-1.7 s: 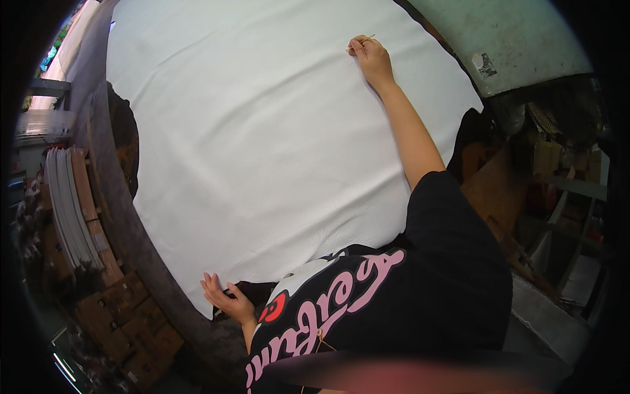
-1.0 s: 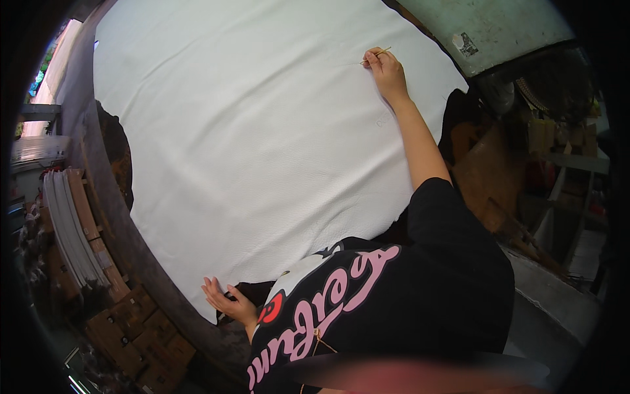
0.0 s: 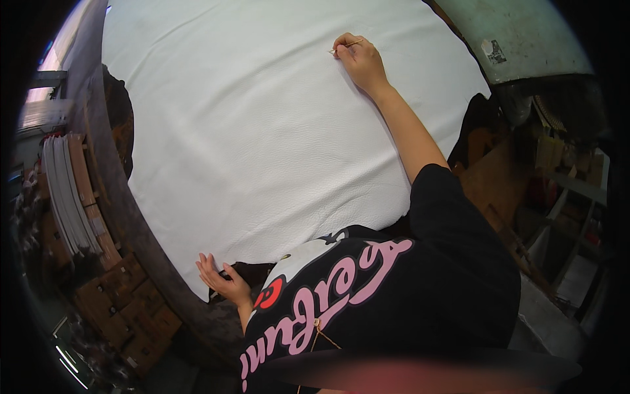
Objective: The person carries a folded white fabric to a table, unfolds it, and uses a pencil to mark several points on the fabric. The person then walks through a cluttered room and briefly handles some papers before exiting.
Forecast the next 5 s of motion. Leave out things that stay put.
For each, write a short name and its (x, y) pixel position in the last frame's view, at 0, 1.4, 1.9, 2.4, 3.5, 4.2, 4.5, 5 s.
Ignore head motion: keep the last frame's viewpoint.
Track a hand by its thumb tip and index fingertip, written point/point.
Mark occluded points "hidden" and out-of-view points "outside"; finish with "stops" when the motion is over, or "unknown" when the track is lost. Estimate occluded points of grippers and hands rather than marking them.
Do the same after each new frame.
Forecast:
thin gold marking pencil: (345, 47) (426, 52) (422, 46) (487, 81) (479, 101) (436, 190) (467, 143) (454, 107)
right hand: (341, 48)/(339, 51) (413, 44)/(404, 43) (410, 41)/(405, 45) (479, 70)/(475, 68) (471, 95)/(467, 95) (428, 184)/(427, 184) (459, 136)/(453, 135) (448, 102)/(443, 104)

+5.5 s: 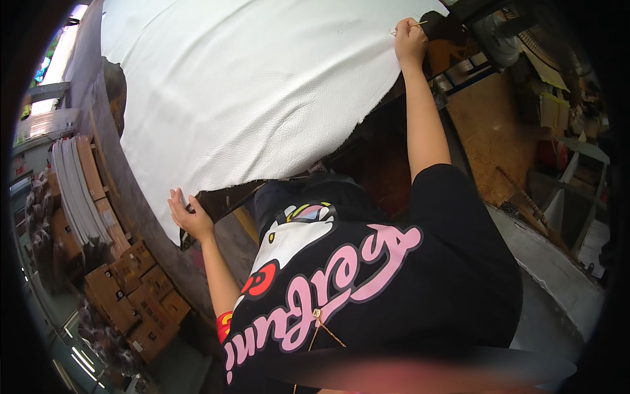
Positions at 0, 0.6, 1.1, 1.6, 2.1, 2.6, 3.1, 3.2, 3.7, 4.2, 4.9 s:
large white leather sheet: (251, 74) (263, 81) (261, 85) (276, 102) (270, 107) (259, 104) (257, 104) (256, 103) (251, 107) (253, 102) (253, 102)
thin gold marking pencil: (409, 27) (426, 29) (312, 28) (383, 39) (268, 123) (268, 138) (226, 184) (230, 199) (216, 208) (198, 189) (184, 185)
left hand: (191, 197)/(179, 190) (192, 207)/(199, 193) (192, 168)/(206, 155) (243, 184)/(261, 176) (225, 195)/(238, 181) (218, 210)/(228, 203) (213, 220)/(219, 214) (214, 218)/(218, 214) (221, 230)/(217, 224) (204, 231)/(195, 224) (204, 234)/(198, 226)
right hand: (404, 23)/(399, 26) (417, 19)/(408, 18) (301, 29)/(305, 19) (370, 39)/(374, 23) (258, 131)/(256, 135) (259, 148)/(260, 148) (221, 184)/(221, 182) (226, 200)/(225, 197) (216, 210)/(213, 208) (197, 193)/(196, 189) (181, 189)/(178, 184)

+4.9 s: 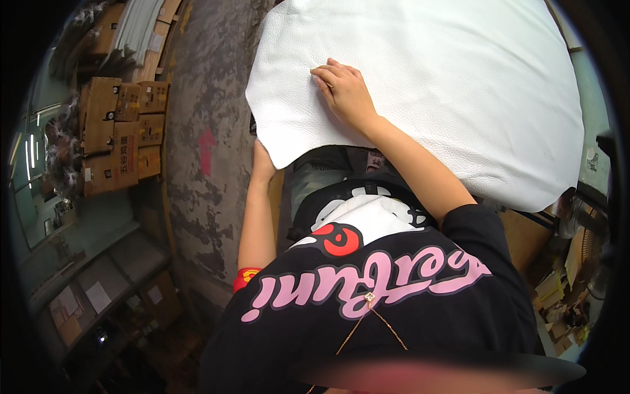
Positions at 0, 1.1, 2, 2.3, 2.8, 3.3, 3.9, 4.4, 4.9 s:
large white leather sheet: (421, 81) (432, 84) (432, 84) (432, 84) (418, 70) (416, 66) (422, 58) (431, 53) (428, 38)
thin gold marking pencil: (321, 80) (498, 144) (501, 132) (419, 92) (301, 82) (275, 89) (271, 52) outside outside
right hand: (317, 81)/(315, 73) (497, 140)/(495, 129) (503, 131)/(496, 119) (419, 94)/(408, 87) (297, 83)/(297, 82) (272, 93)/(273, 91) (262, 56)/(267, 54) outside/(336, 3) outside

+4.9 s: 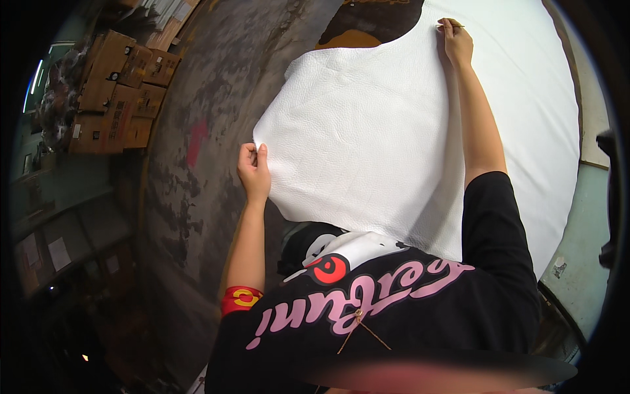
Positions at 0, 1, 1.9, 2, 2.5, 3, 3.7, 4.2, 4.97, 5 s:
large white leather sheet: (453, 123) (450, 128) (439, 129) (441, 136) (457, 138) (452, 146) (449, 147) outside stops
thin gold marking pencil: (450, 26) (422, 41) (296, 118) (284, 140) (454, 90) (499, 120) (497, 110) hidden hidden hidden
left hand: (262, 146)/(261, 153) (261, 145)/(261, 152) (261, 145)/(261, 150) (260, 147)/(261, 151) (253, 147)/(255, 150) (249, 143)/(252, 148) (251, 137)/(254, 148) (254, 132)/(271, 132) (202, 163)/(205, 167) (204, 158)/(207, 161)
right hand: (444, 19)/(440, 23) (411, 34)/(408, 46) (284, 121)/(288, 117) (278, 147)/(282, 142) (451, 82)/(440, 81) (501, 113)/(490, 107) (495, 103)/(493, 95) (479, 105)/(499, 99) (285, 52)/(284, 38) (284, 57)/(284, 44)

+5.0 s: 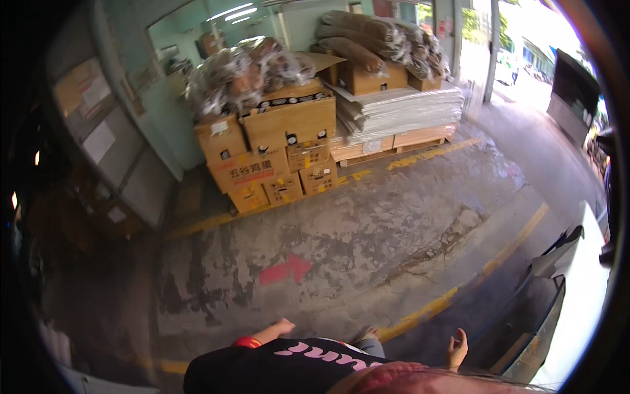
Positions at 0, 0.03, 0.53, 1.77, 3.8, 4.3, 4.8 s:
left hand: (294, 327)/(291, 328) (300, 326)/(298, 327) (355, 246)/(352, 248) (481, 118)/(480, 121) unknown
right hand: (453, 339)/(462, 328) (447, 338)/(455, 328) (453, 214)/(454, 209) (510, 155)/(512, 158) (497, 95)/(499, 97) (467, 63)/(467, 63) (435, 46)/(433, 48)

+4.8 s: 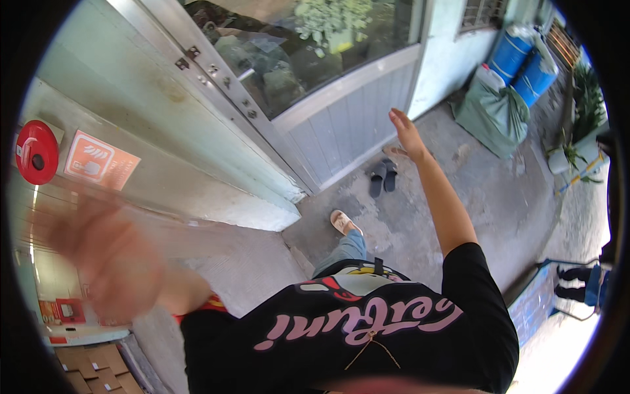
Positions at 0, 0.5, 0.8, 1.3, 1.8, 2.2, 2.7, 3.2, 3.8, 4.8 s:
metal door with glass panel: (315, 59) (298, 23) (297, 14) outside (418, 12) (402, 37) (386, 17) (386, 17) (386, 17) hidden
white paper card with brown swatch: hidden hidden hidden hidden hidden (444, 8) (444, 8) (444, 8) (444, 8) (458, 7)
left hand: (93, 166)/(118, 103) (264, 120)/(238, 115) (262, 118)/(239, 116) (314, 85)/(307, 78) (324, 87)/(327, 88) (293, 97)/(294, 101) (287, 67)/(287, 69) (286, 47)/(287, 49) (301, 24)/(301, 26) (329, 10)/(329, 14)
right hand: (395, 114)/(395, 112) (393, 8)/(403, 18) (395, 1)/(401, 10) (419, 18)/(428, 23) (424, 36)/(429, 40) (421, 116)/(432, 117) (342, 96)/(347, 101) (329, 28)/(331, 32) (369, 5)/(373, 7) (456, 8)/(461, 12)

